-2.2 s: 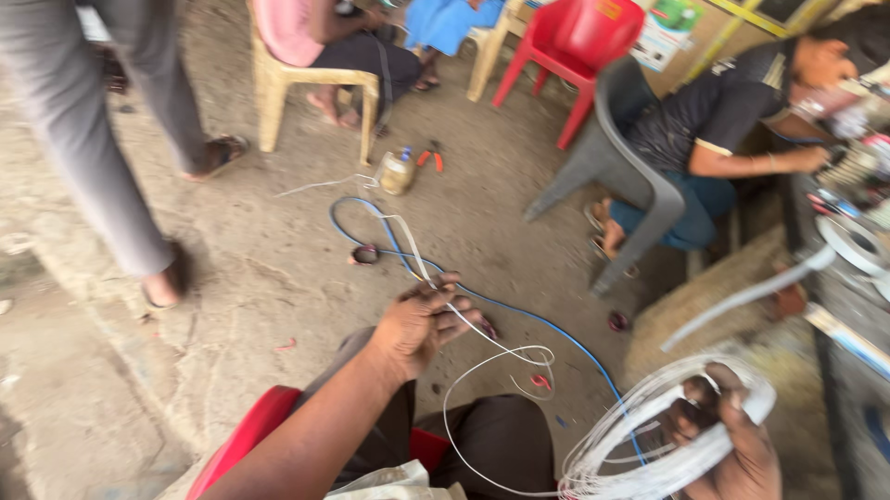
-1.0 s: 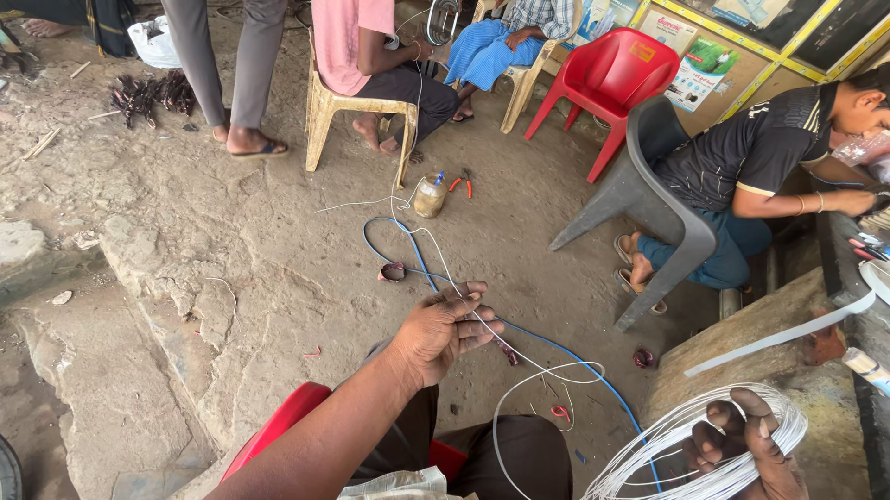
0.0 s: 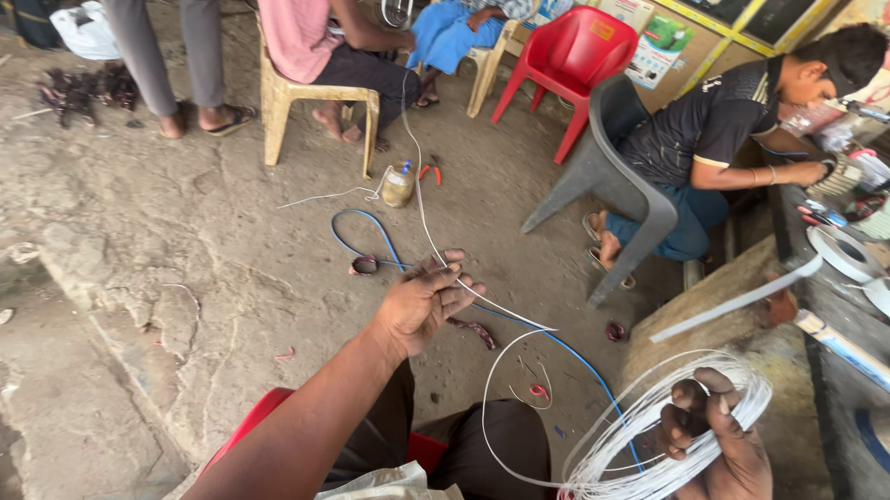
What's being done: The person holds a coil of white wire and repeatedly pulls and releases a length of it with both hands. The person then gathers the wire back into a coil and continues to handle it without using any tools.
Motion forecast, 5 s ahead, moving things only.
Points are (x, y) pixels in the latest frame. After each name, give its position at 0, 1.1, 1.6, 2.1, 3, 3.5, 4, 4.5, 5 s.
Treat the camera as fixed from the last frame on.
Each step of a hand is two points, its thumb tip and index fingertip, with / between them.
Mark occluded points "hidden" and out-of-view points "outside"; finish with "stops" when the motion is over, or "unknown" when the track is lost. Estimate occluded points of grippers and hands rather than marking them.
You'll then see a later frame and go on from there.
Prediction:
coil of white wire: (667, 428) (629, 427) (643, 444) (634, 420) (646, 430) (655, 451) (646, 436) (645, 437) (659, 443)
left hand: (452, 272)/(459, 258) (516, 244)/(520, 231) (457, 255)/(460, 251) (480, 236)/(479, 227) (455, 239)/(453, 232) (456, 251)/(459, 247) (462, 255)/(464, 249) (461, 249)/(465, 241) (463, 256)/(466, 249)
right hand: (725, 411)/(709, 381) (687, 394)/(652, 367) (701, 396)/(663, 369) (712, 399)/(686, 373) (727, 406)/(698, 379) (729, 408)/(697, 377) (724, 408)/(693, 379) (719, 405)/(687, 373) (731, 418)/(698, 376)

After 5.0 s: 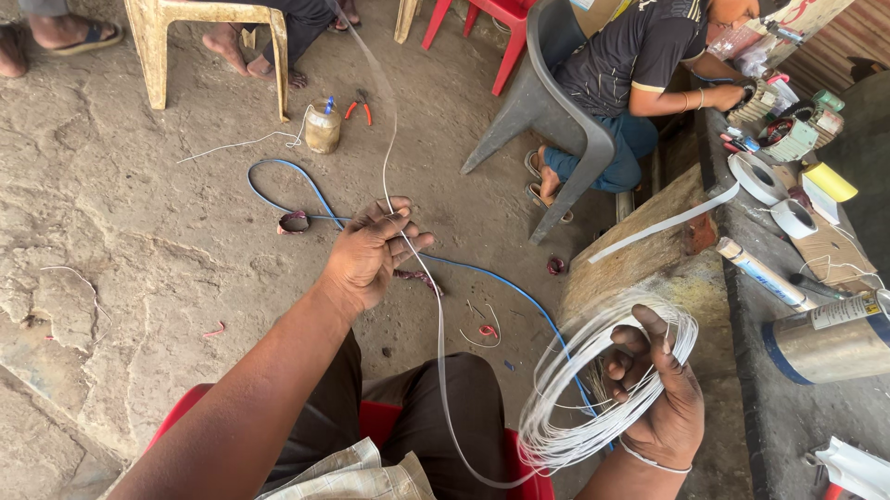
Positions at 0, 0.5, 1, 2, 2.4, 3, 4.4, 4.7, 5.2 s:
coil of white wire: (608, 383) (602, 382) (608, 385) (595, 382) (585, 370) (602, 388) (573, 388) (604, 426) (587, 393)
left hand: (404, 213)/(407, 205) (416, 205)/(418, 194) (411, 236)/(413, 230) (404, 224)/(409, 215) (412, 222)/(414, 210) (409, 234)/(414, 224) (420, 203)/(419, 187) (422, 231)/(425, 219) (421, 224)/(422, 212)
right hand: (670, 352)/(641, 315) (663, 341)/(633, 306) (669, 349)/(641, 314) (649, 341)/(614, 310) (640, 342)/(615, 312) (652, 345)/(620, 313) (657, 368)/(639, 346) (688, 376)/(667, 369) (665, 361)/(639, 320)

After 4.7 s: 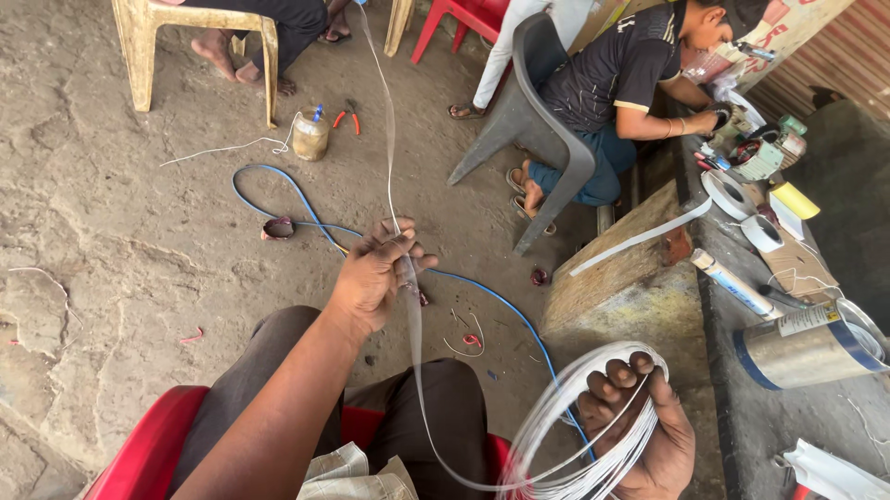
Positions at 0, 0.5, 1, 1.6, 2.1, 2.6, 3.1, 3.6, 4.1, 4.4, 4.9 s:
coil of white wire: (584, 428) (568, 396) (591, 422) (544, 389) (552, 410) (510, 335) (523, 426) (604, 427) (536, 401) (529, 387) (531, 396)
left hand: (409, 236)/(412, 225) (409, 228)/(410, 217) (403, 238)/(407, 226) (400, 238)/(404, 225) (406, 232)/(410, 218) (361, 212)/(361, 199) (367, 249)/(376, 241) (393, 258)/(400, 254) (365, 207)/(365, 193) (364, 209)/(362, 195) (385, 203)/(385, 188)
right hand: (664, 379)/(644, 372) (643, 365)/(618, 326) (652, 367)/(630, 330) (616, 369)/(595, 334) (582, 353)/(562, 321) (551, 328)/(535, 300) (630, 445)/(598, 403) (723, 418)/(713, 388) (619, 390)/(593, 344) (600, 367)/(584, 325) (585, 351)/(562, 315)

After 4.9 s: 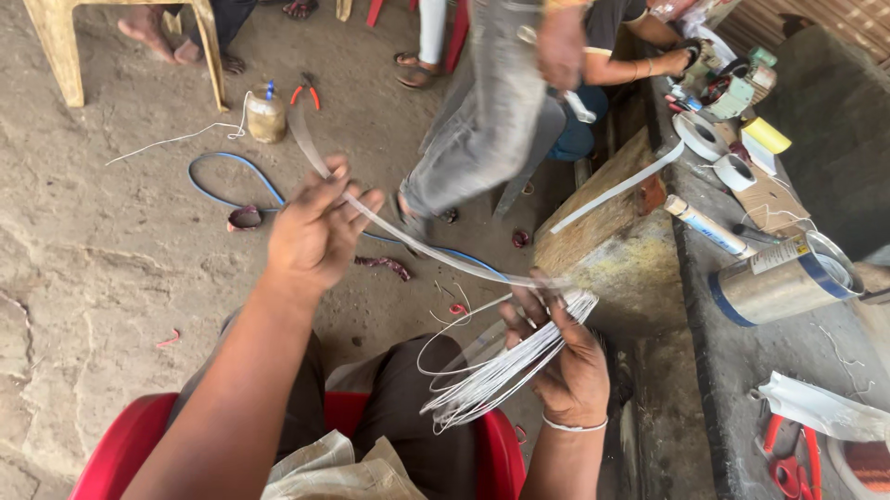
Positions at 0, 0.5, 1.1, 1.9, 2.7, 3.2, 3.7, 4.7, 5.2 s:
coil of white wire: (512, 361) (553, 365) (529, 339) (529, 349) (537, 361) (514, 352) (496, 305) (343, 243) (339, 250)
left hand: (341, 181)/(340, 165) (366, 194)/(368, 183) (358, 188)/(356, 172) (357, 191)/(356, 176) (358, 194)/(359, 177) (346, 204)/(339, 188) (451, 270)/(455, 266) (306, 239)/(317, 239) (302, 222)/(306, 228)
right hand: (562, 311)/(537, 277) (604, 312)/(584, 276) (598, 307)/(575, 275) (594, 304)/(561, 271) (595, 307)/(566, 270) (599, 313)/(568, 282) (514, 352)/(494, 343) (364, 215)/(362, 204) (360, 212)/(365, 207)

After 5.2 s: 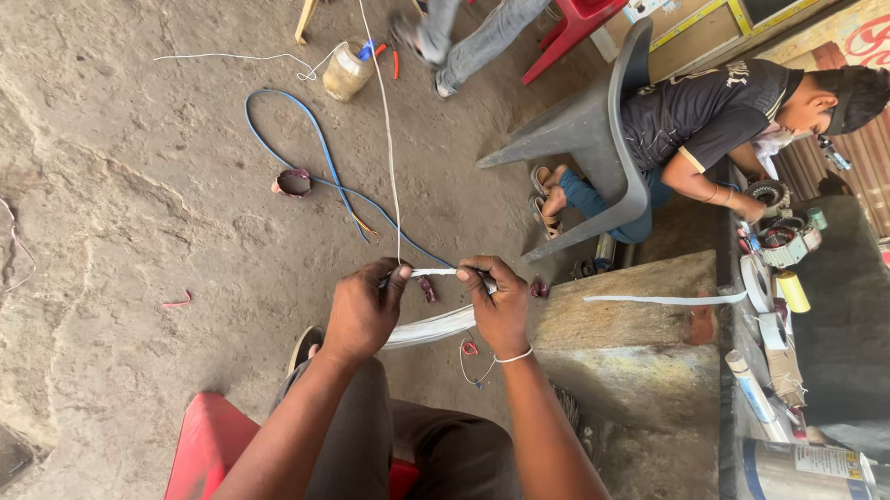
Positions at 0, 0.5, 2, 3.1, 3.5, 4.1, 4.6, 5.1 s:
coil of white wire: (428, 306) (419, 311) (384, 305) (370, 288) (376, 277) (519, 415) (632, 499) outside
left hand: (407, 269)/(402, 269) (403, 266)/(398, 271) (393, 264)/(392, 264) (391, 267)/(393, 263) (398, 282)/(402, 257) (543, 453)/(562, 419) outside/(583, 472) (534, 281)/(524, 277)
right hand: (460, 270)/(465, 264) (464, 278)/(461, 263) (440, 267)/(439, 260) (445, 259)/(449, 255) (458, 345)/(474, 326) (592, 435)/(545, 406) (670, 499)/(645, 486) outside

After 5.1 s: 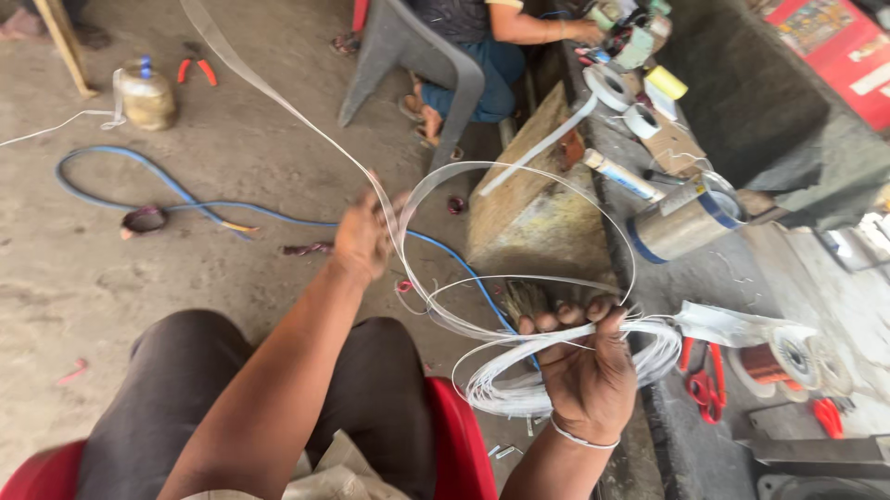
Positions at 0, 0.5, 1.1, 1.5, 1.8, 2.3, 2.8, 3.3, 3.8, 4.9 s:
coil of white wire: (573, 358) (494, 335) (437, 306) (495, 281) (489, 281) (421, 261) (448, 236) (406, 267) (402, 263) (329, 231)
left hand: (369, 179)/(381, 187) (419, 150)/(421, 137) (313, 134)/(306, 125) (314, 207)/(308, 205) (357, 222)/(355, 215) (359, 264)/(369, 242) (379, 194)/(385, 175) (393, 218)/(388, 191) (298, 211)/(291, 179) (353, 297)/(361, 265)
right hand: (621, 320)/(596, 319) (550, 281)/(530, 274) (515, 294)/(493, 304) (592, 284)/(581, 279) (565, 280)/(561, 263) (513, 208)/(513, 208) (465, 199)/(455, 188) (463, 249)/(444, 248) (456, 245)/(443, 245) (380, 231)/(367, 231)

